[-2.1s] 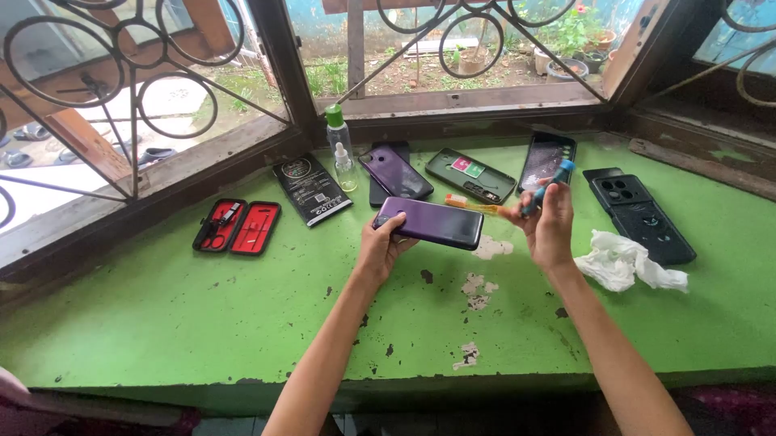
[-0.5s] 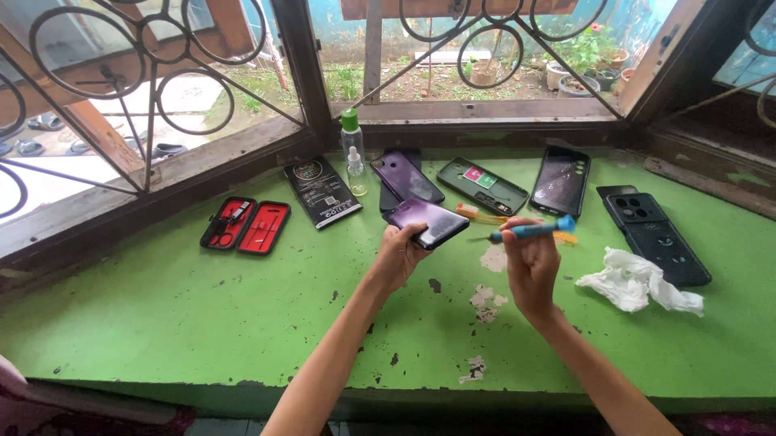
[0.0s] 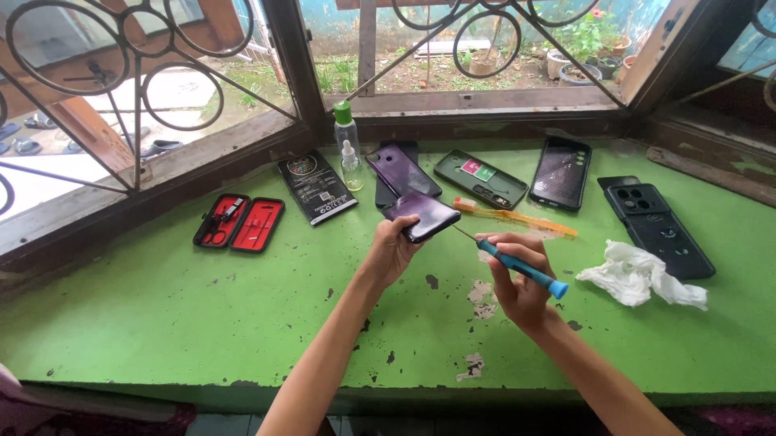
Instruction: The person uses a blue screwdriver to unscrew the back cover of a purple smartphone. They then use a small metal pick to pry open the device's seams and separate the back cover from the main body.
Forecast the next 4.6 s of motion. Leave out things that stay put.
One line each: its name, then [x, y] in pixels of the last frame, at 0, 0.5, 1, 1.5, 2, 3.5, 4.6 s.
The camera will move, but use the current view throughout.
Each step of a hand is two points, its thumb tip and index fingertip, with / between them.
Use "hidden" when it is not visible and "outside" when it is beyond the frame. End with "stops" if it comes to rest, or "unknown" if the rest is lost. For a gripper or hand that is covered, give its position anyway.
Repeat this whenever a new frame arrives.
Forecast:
blue screwdriver: [512, 262] [502, 264] [502, 267] [501, 269] [503, 281] [504, 286] [501, 278]
right hand: [486, 259]/[496, 247] [479, 262]/[485, 251] [482, 268]/[486, 256] [477, 263]/[487, 253] [471, 261]/[474, 254] [476, 270]/[475, 262] [473, 266]/[473, 255]

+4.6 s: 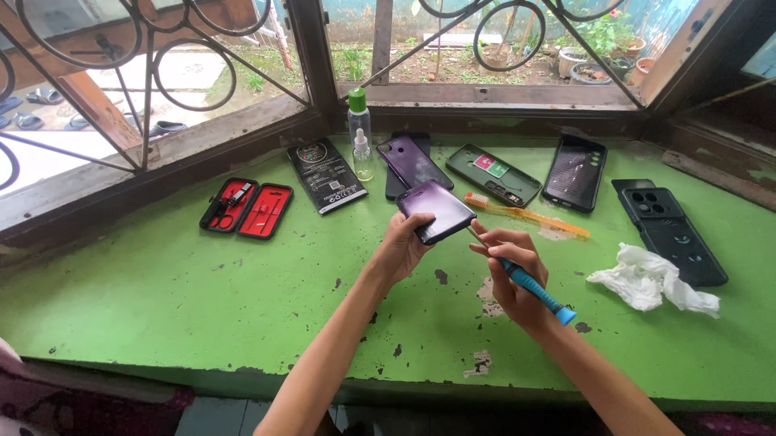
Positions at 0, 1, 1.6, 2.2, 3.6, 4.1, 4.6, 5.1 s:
purple smartphone: [436, 211] [437, 212] [457, 210] [477, 208] [474, 216] [481, 219] [482, 213] [433, 202]
blue screwdriver: [521, 276] [510, 283] [554, 216] [541, 236] [489, 202] stops
left hand: [435, 215]/[433, 212] [437, 216]/[431, 212] [452, 220]/[463, 208] [472, 219]/[473, 213] [474, 224]/[467, 220] [480, 225]/[457, 217] [482, 222]/[461, 218] [439, 231]/[436, 202]
right hand: [490, 262]/[490, 252] [480, 268]/[482, 260] [541, 224]/[546, 239] [523, 244]/[554, 246] [314, 203]/[307, 206] [299, 221]/[290, 220] [288, 218]/[284, 223] [372, 279]/[353, 277]

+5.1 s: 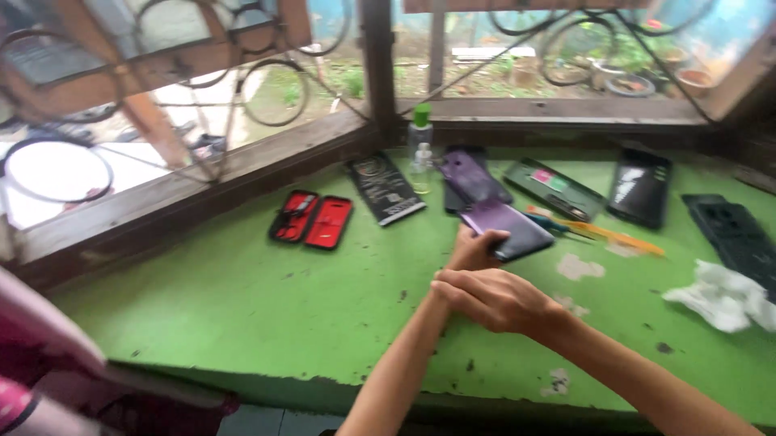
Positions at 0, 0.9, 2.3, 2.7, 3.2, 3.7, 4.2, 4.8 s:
purple smartphone: [507, 229] [521, 234] [558, 243] stops
small metal pick: hidden [635, 263] [666, 291] [665, 304] [672, 300] [650, 292] [654, 285] [656, 283]
left hand: [507, 258]/[509, 230] [519, 236]/[510, 219] [556, 246]/[547, 229] [555, 246]/[550, 230] [560, 246]/[553, 229] stops
right hand: [450, 293]/[432, 287] [587, 287]/[585, 285] [619, 308]/[613, 307] [615, 313]/[605, 312] [613, 314]/[610, 314] [606, 321]/[604, 324] [609, 304]/[611, 308] [613, 301]/[614, 303]

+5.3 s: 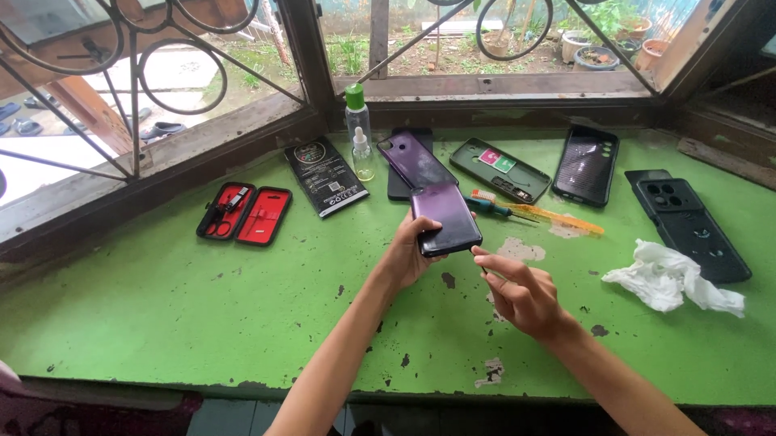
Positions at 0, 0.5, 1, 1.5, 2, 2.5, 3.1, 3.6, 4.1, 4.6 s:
small metal pick: [485, 269] [480, 278] [475, 283] [473, 291] [474, 294] [483, 277] [484, 268] [487, 259] [491, 253] [496, 247]
left hand: [440, 227]/[436, 207] [445, 231]/[443, 208] [463, 236]/[447, 219] [460, 237]/[447, 223] [456, 240]/[447, 221] [457, 240]/[449, 221] [461, 243]/[452, 221] [458, 242]/[444, 216] [459, 242]/[443, 214] [462, 237]/[438, 211]
right hand: [490, 274]/[488, 280] [482, 283]/[481, 288] [477, 288]/[478, 294] [474, 295]/[475, 300] [484, 299]/[480, 306] [485, 284]/[489, 282] [489, 276]/[496, 267] [490, 262]/[497, 256] [492, 255]/[497, 250] [496, 250]/[499, 248]

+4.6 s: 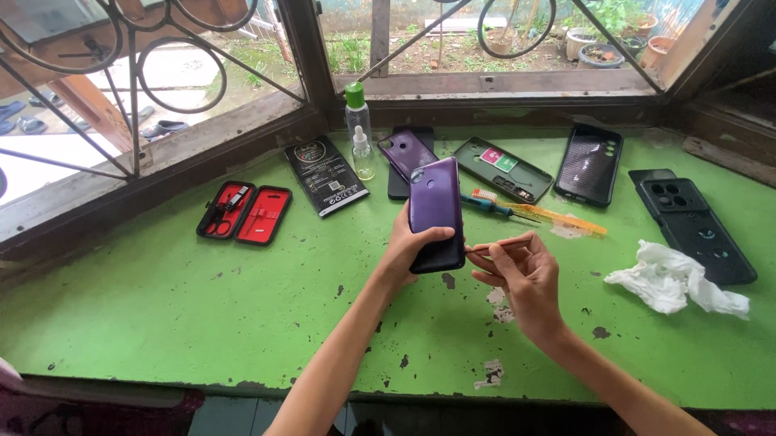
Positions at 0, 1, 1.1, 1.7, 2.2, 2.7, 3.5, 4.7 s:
purple smartphone: [436, 214] [439, 213] [439, 213] [441, 216] [443, 217] [445, 218] [442, 216] [450, 224]
small metal pick: [496, 246] [502, 242] [502, 244] [502, 239] [503, 237] [504, 238] [502, 234] [508, 231]
left hand: [461, 235]/[437, 210] [464, 233]/[440, 205] [466, 233]/[440, 206] [469, 242]/[443, 206] [471, 243]/[446, 208] [472, 245]/[447, 207] [468, 243]/[447, 208] [476, 252]/[454, 215]
right hand: [496, 249]/[499, 247] [501, 244]/[503, 243] [502, 244]/[506, 243] [504, 238]/[510, 237] [505, 237]/[510, 236] [506, 236]/[508, 238] [505, 236]/[507, 238] [512, 231]/[513, 235]

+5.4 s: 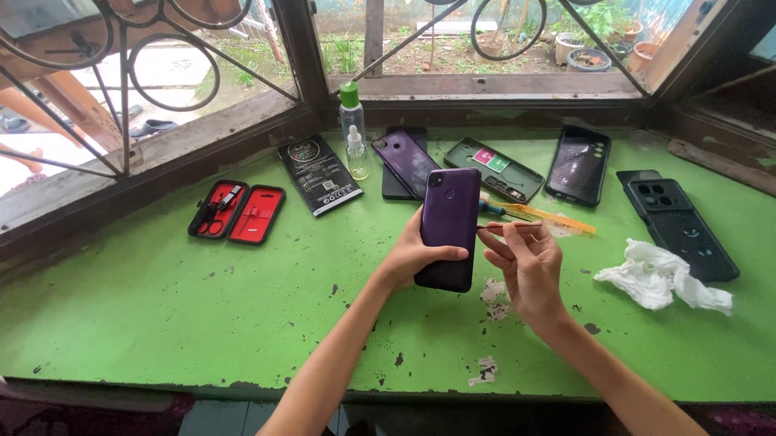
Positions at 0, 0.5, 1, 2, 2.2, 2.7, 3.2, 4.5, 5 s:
purple smartphone: [449, 229] [447, 228] [451, 233] [452, 239] [452, 239] [453, 240] [454, 243] [458, 244] [459, 247]
small metal pick: [507, 225] [508, 225] [515, 219] [519, 217] [518, 217] [523, 217] [526, 213] [532, 209] [535, 208]
left hand: [474, 263]/[456, 219] [474, 259]/[455, 216] [476, 264]/[459, 219] [479, 262]/[461, 226] [479, 263]/[460, 232] [480, 262]/[460, 229] [480, 268]/[462, 235] stops
right hand: [509, 225]/[513, 227] [510, 224]/[512, 227] [516, 220]/[521, 223] [520, 219]/[525, 222] [520, 218]/[524, 222] [522, 216]/[527, 219] [527, 213]/[532, 216] [533, 209]/[536, 213] [537, 207]/[542, 210]

